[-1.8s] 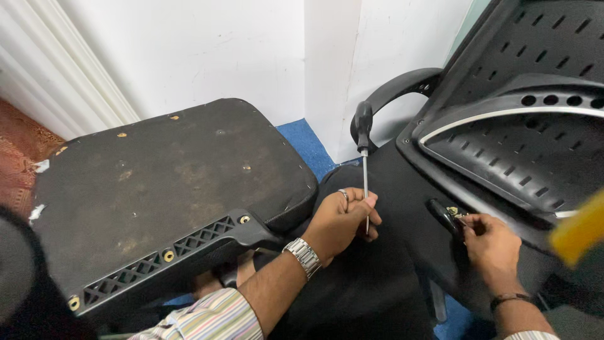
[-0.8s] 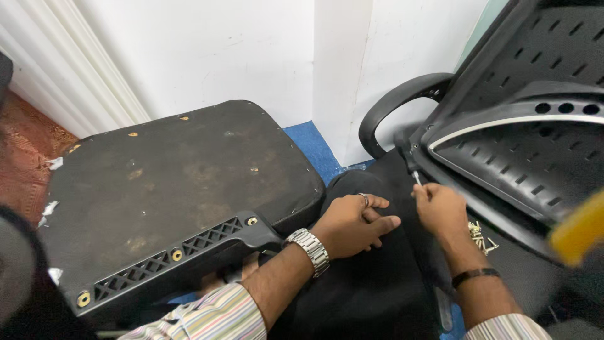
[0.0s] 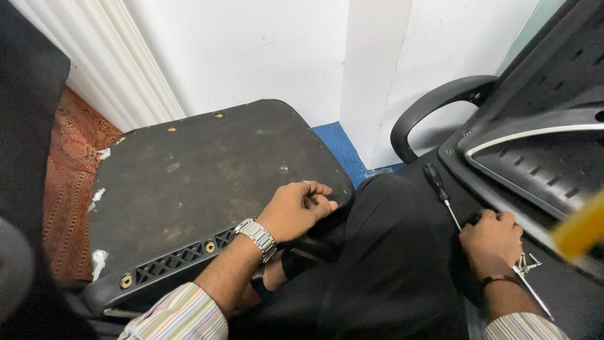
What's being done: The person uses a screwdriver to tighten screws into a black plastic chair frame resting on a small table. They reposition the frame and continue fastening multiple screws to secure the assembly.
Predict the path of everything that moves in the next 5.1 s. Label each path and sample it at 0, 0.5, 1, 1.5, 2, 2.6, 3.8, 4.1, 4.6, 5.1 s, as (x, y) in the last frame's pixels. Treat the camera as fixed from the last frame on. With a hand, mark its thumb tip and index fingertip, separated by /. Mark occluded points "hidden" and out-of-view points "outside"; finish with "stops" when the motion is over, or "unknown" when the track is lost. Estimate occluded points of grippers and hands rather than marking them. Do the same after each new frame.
black-handled screwdriver (thick ribbed grip): (514, 267) (470, 212) (291, 157) (226, 227) (117, 227) (139, 198) (143, 113) (86, 193) (156, 211) (138, 192)
black plastic armrest frame: (203, 260) (203, 260) (203, 260) (210, 256) (182, 261) (179, 231) (166, 142) (188, 172) (199, 182) (206, 184)
worn black chair seat cushion: (215, 184) (215, 184) (215, 184) (215, 173) (218, 172) (200, 170) (212, 191) (200, 196) (211, 202) (206, 223)
left hand: (333, 207)/(326, 193) (325, 207)/(321, 193) (257, 202)/(251, 188) (132, 215)/(106, 233) (123, 217)/(128, 230) (116, 200)/(126, 215) (108, 247)/(116, 238) (112, 255)/(119, 251) (114, 249)/(88, 236) (115, 204)/(77, 202)
right hand: (466, 225)/(480, 215) (467, 218)/(479, 206) (350, 128)/(354, 120) (243, 253)/(234, 220) (234, 233)/(230, 204) (219, 203)/(210, 173) (209, 131)/(193, 95) (253, 186)/(242, 159) (242, 216)/(245, 190) (238, 215)/(237, 190)

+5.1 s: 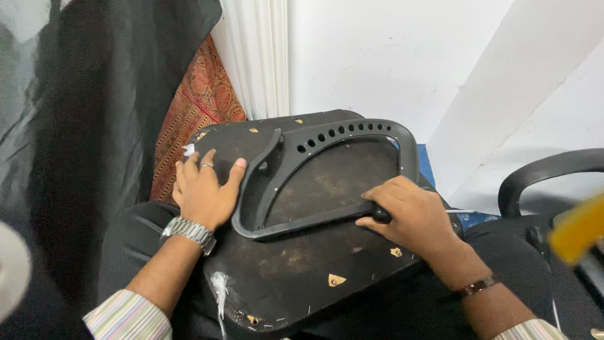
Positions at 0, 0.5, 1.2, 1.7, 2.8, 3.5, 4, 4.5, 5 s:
black-handled screwdriver (thick ribbed grip): (444, 211) (412, 222) (390, 210) (353, 227) (352, 172) (433, 201) (484, 219) (317, 158) (291, 175)
black plastic armrest frame: (326, 178) (321, 163) (333, 180) (332, 178) (315, 184) (318, 181) (318, 181) (314, 186) (318, 189)
worn black chair seat cushion: (311, 215) (319, 194) (314, 202) (318, 198) (298, 205) (306, 198) (314, 199) (304, 206) (304, 206)
left hand: (240, 167)/(209, 153) (229, 160)/(186, 156) (216, 171)/(177, 169) (217, 159)/(186, 156) (268, 168)/(250, 175) (236, 172)/(180, 153) (238, 174)/(190, 154) (266, 190)/(252, 176) (271, 198)/(257, 186)
right hand: (359, 223)/(367, 198) (339, 212)/(335, 190) (371, 219)/(360, 205) (249, 242)/(287, 222) (324, 178)/(349, 163) (407, 193)/(440, 208) (441, 189)/(461, 203) (326, 115)/(341, 94) (285, 150)/(299, 126)

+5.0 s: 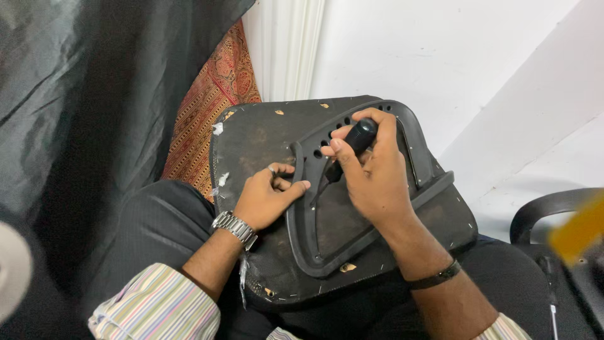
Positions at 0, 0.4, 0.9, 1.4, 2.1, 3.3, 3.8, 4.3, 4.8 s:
black-handled screwdriver (thick ribbed grip): (340, 165) (339, 168) (327, 169) (332, 172) (334, 163) (335, 160) (330, 166) (334, 168) (347, 167)
left hand: (306, 186)/(290, 174) (306, 187)/(291, 174) (306, 186)/(292, 175) (315, 175)/(319, 149) (336, 182)/(328, 157) (345, 178)/(335, 145) (343, 188)/(328, 144) (333, 184)/(325, 148) (313, 208)/(299, 212)
right hand: (339, 139)/(355, 117) (332, 144)/(349, 117) (328, 161)/(327, 120) (335, 140)/(338, 114) (332, 146)/(333, 116) (337, 145)/(334, 117) (339, 139)/(331, 117) (337, 145)/(339, 125) (345, 145)/(360, 103)

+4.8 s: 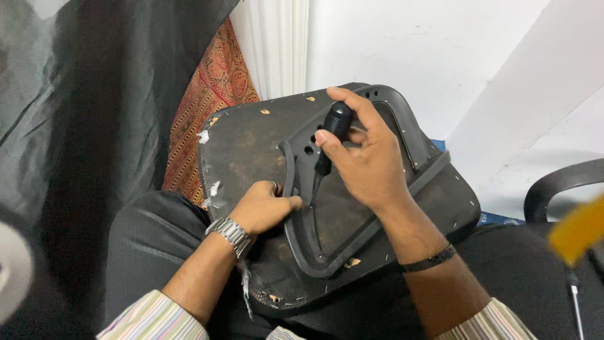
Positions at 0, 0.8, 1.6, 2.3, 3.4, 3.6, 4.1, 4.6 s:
black-handled screwdriver (thick ribbed grip): (326, 159) (343, 131) (398, 234) hidden (379, 231) (378, 230) (386, 225) (428, 236)
left hand: (300, 203)/(288, 208) (295, 193)/(297, 197) (286, 185)/(281, 198) (287, 187)/(297, 194) (286, 185)/(296, 194) (285, 185)/(296, 195) (285, 185)/(295, 195) (288, 189)/(296, 193)
right hand: (321, 136)/(333, 91) (345, 100)/(356, 64) (309, 196)/(313, 199) (307, 200)/(316, 197) (304, 202)/(314, 200) (307, 204)/(315, 203) (303, 203)/(315, 201) (326, 176)/(329, 176)

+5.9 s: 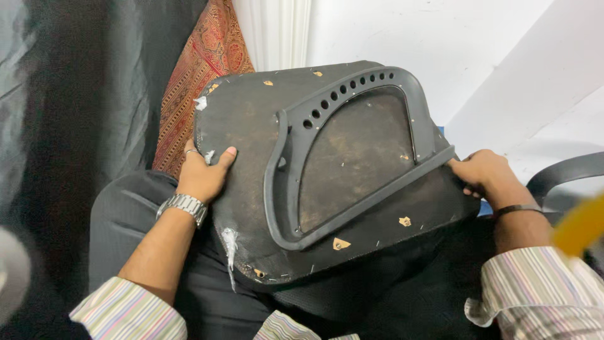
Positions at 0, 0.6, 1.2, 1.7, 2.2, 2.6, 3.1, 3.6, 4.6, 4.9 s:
black-handled screwdriver (thick ribbed grip): hidden hidden hidden (405, 109) (333, 143) (321, 154) (356, 129) (341, 122) stops
black plastic armrest frame: (347, 153) (347, 153) (336, 159) (345, 167) (337, 161) (340, 154) (338, 155) stops
left hand: (234, 151)/(193, 137) (227, 150)/(181, 131) (279, 113)/(278, 118) (292, 177)/(263, 171) (285, 168)/(252, 168) (296, 165)/(272, 161) (294, 173)/(295, 168) stops
right hand: (441, 156)/(466, 183) (460, 162)/(475, 176) (411, 143)/(446, 176) (391, 124)/(404, 101) (326, 155)/(330, 134) (313, 164)/(310, 134) (350, 90)/(381, 38) (346, 88)/(386, 48) (346, 92)/(397, 63) (345, 92)/(397, 66)

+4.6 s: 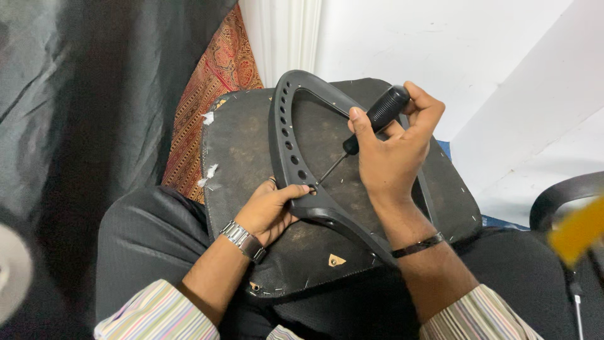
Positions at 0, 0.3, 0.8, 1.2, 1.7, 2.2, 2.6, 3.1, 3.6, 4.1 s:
black-handled screwdriver (thick ribbed grip): (355, 142) (354, 142) (347, 139) (346, 139) (343, 142) (346, 141) (342, 138) (345, 138) (351, 139) (355, 139)
right hand: (359, 111)/(407, 87) (357, 111)/(407, 90) (345, 119)/(388, 72) (356, 102)/(372, 71) (370, 84)/(363, 72) (383, 85)/(372, 73) (381, 81)/(369, 70) (383, 81)/(377, 66) (401, 83)/(388, 77) (408, 89)/(394, 79)

